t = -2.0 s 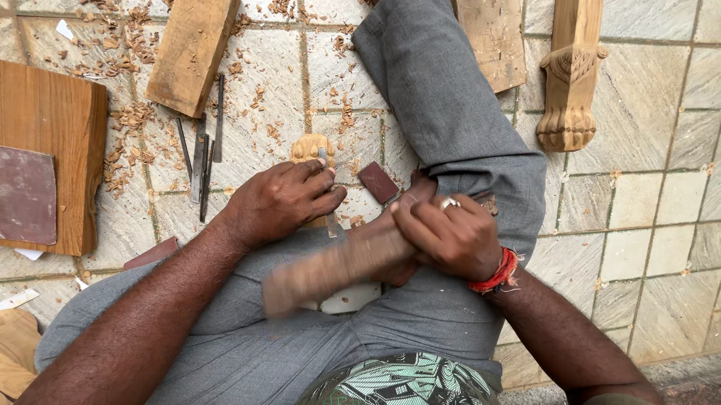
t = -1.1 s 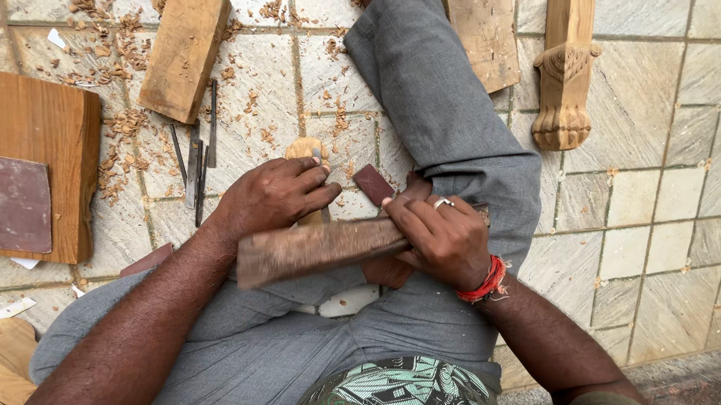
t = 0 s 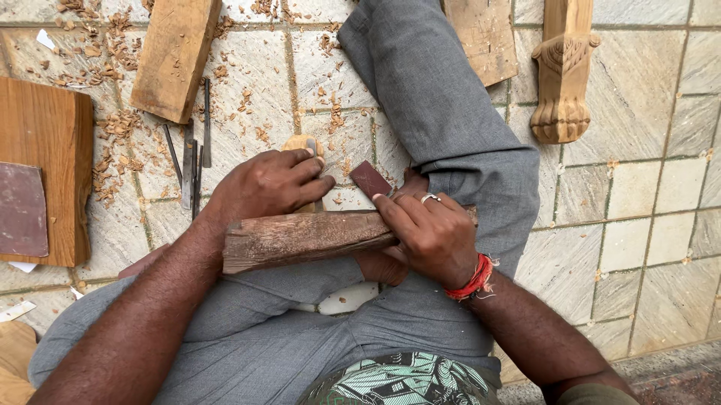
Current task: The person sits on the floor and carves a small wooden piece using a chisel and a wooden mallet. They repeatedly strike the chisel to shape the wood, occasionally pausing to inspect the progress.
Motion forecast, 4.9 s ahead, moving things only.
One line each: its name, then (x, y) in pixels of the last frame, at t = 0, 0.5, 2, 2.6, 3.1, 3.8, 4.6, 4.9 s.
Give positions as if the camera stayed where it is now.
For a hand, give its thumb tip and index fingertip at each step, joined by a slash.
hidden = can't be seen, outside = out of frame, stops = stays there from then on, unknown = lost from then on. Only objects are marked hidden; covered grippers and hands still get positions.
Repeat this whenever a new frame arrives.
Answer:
dark wooden mallet: (344, 236) (341, 240) (480, 97) (432, 94) (418, 95) (390, 98) (352, 97) (328, 90)
flat steel chisel: (314, 169) (317, 170) (221, 113) (246, 134) (209, 169) stops
thin dark chisel: (196, 180) (196, 180) hidden hidden (245, 155) (271, 129) (280, 123) (280, 126)
left hand: (315, 188)/(330, 177) (318, 212)/(329, 190) (257, 112)/(255, 111) (261, 187)/(251, 182) (261, 139)/(261, 135) (291, 129)/(286, 122) stops
right hand: (371, 238)/(385, 199) (371, 242)/(385, 199) (455, 143)/(451, 125) (408, 150)/(421, 113) (396, 154)/(408, 126) (383, 161)/(399, 115) (364, 150)/(372, 70) (362, 124)/(337, 62)

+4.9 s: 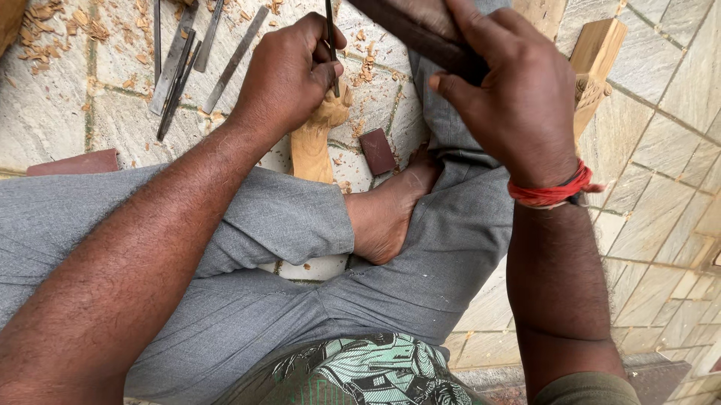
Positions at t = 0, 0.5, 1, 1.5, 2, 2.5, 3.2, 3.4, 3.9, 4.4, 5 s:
dark wooden mallet: (422, 28) (399, 30) (417, 30) (409, 29) (438, 38) (413, 34) (444, 47) (446, 48) (421, 45) (417, 49) (437, 83)
thin dark chisel: (332, 47) (337, 57) (340, 50) (337, 51) (325, 38) (345, 54) (338, 47) (336, 44) (348, 51) (355, 64) (338, 42)
left hand: (340, 59)/(337, 44) (343, 69)/(341, 49) (343, 71)/(343, 54) (343, 78)/(340, 58) (340, 59)/(335, 45) (346, 71)/(336, 53) (347, 67)/(345, 54) (340, 64)/(339, 54) (347, 77)/(338, 57) (347, 81)/(338, 62) (349, 69)/(350, 58)
right hand: (433, 81)/(455, 0) (429, 85)/(444, 1) (432, 87)/(453, 2) (439, 93)/(456, 7) (441, 95)/(477, 11) (433, 97)/(457, 13) (440, 102)/(479, 20) (440, 103)/(485, 29) (431, 107)/(462, 32) (436, 117)/(464, 45) (433, 133)/(457, 82)

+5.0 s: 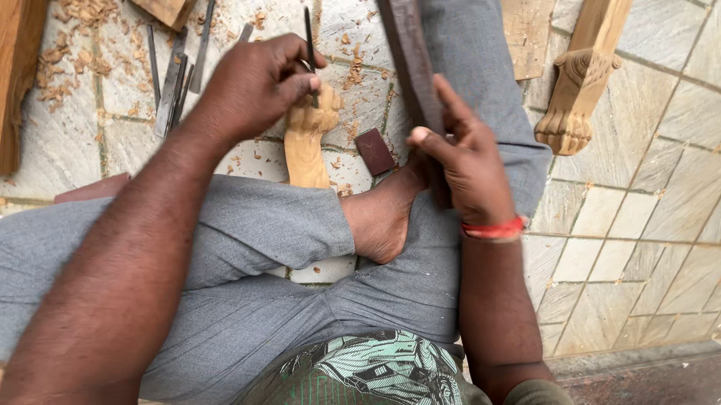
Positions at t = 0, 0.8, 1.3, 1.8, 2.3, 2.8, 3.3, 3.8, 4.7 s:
dark wooden mallet: (415, 84) (377, 26) (381, 41) (381, 47) (380, 49) (379, 47) (375, 49) (377, 39) (385, 46)
thin dark chisel: (311, 54) (287, 37) (304, 67) (319, 94) (249, 60) (307, 91) (227, 61) (193, 107) (193, 107)
left hand: (322, 81)/(323, 70) (306, 66)/(302, 62) (330, 116)/(336, 109) (325, 105)/(318, 97) (277, 78)/(265, 77) (318, 96)/(309, 95) (251, 91)/(242, 83) (152, 88)/(136, 100) (221, 71)/(200, 66)
right hand: (414, 137)/(437, 81) (383, 93)/(404, 55) (380, 103)/(404, 56) (380, 106)/(401, 59) (379, 105)/(401, 60) (378, 106)/(400, 61) (375, 108)/(394, 63) (370, 120)/(402, 69) (382, 107)/(390, 93)

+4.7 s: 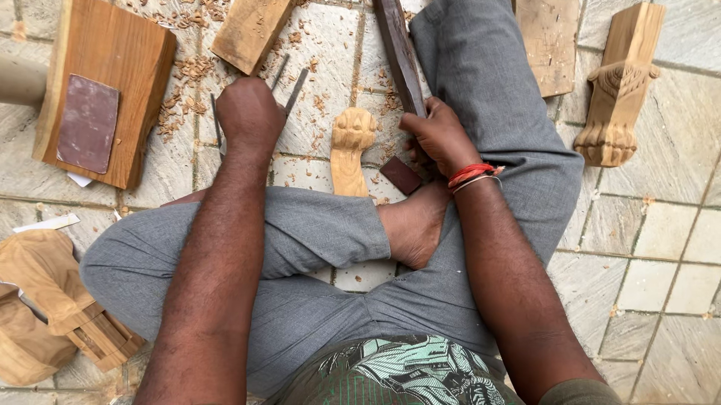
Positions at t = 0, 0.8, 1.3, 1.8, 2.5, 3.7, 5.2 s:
dark wooden mallet: (402, 68) (407, 75) (415, 78) (331, 72) (314, 70) (313, 64) (466, 78)
long steel gouge chisel: (278, 74) (318, 79) (325, 89) (328, 110) hidden (330, 113) (306, 95)
left hand: (268, 105)/(252, 103) (332, 101)/(338, 97) (337, 101)/(331, 96) (329, 107)/(321, 110) (331, 113)/(324, 120) (325, 111)/(324, 116) (323, 103)/(314, 87)
right hand: (401, 121)/(412, 108) (400, 107)/(420, 82) (400, 101)/(427, 55) (383, 140)/(389, 88) (385, 145)/(389, 94) (396, 141)/(412, 84) (452, 100)/(483, 55)

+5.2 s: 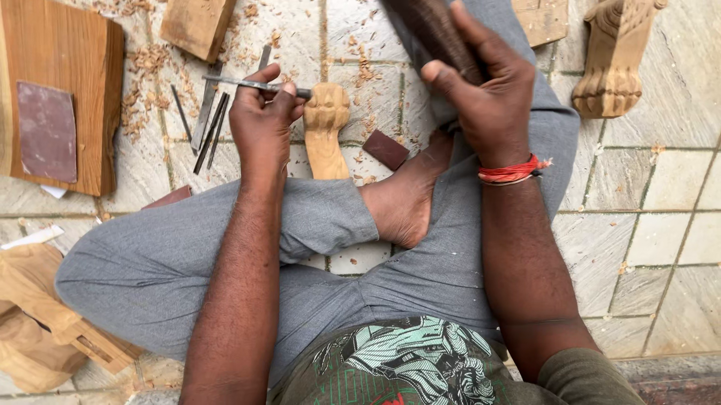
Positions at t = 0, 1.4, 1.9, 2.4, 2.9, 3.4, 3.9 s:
dark wooden mallet: (439, 39) (398, 46) (329, 40) (604, 123) (548, 225) (546, 216) (548, 208)
small carved wooden paw leg: (324, 130) (324, 130) (324, 130) (324, 130) (325, 113) (319, 121) (328, 111)
long steel gouge chisel: (257, 85) (298, 65) (289, 82) (244, 88) (233, 90) stops
left hand: (288, 87)/(277, 69) (307, 98)/(305, 86) (297, 103)/(293, 96) (254, 127)/(247, 119) (330, 134)/(276, 110) (332, 129)/(300, 112) (327, 128)/(281, 113)
right hand: (426, 69)/(457, 8) (404, 83)/(431, 23) (407, 106)/(424, 46) (580, 193)/(608, 175) (522, 256)/(551, 252) (521, 245)/(547, 243) (521, 239)/(546, 239)

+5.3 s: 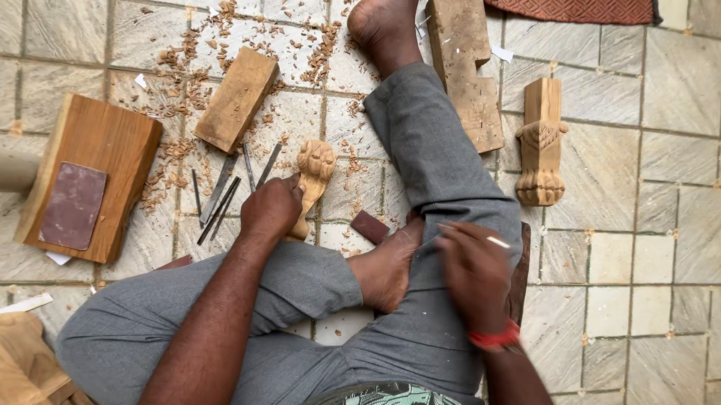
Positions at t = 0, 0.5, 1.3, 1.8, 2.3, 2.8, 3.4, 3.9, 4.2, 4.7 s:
small carved wooden paw leg: (311, 182) (306, 168) (307, 161) (309, 162) (314, 161) stops
small folded maroon sandpaper: (370, 227) (351, 176) (332, 136) (338, 155) (339, 135) hidden hidden hidden hidden hidden
left hand: (306, 194)/(301, 187) (292, 165)/(287, 146) (295, 164)/(286, 145) (297, 167)/(287, 148) (299, 169)/(288, 150) (302, 169)/(290, 152) (300, 169)/(287, 150) stops
right hand: (444, 245)/(448, 234) (339, 175)/(347, 173) (322, 139)/(334, 153) (325, 141)/(332, 147) (325, 137)/(335, 143) (318, 148)/(320, 147) (323, 127)/(320, 132) (321, 128)/(315, 133) (309, 141)/(303, 142) (320, 140)/(316, 140)

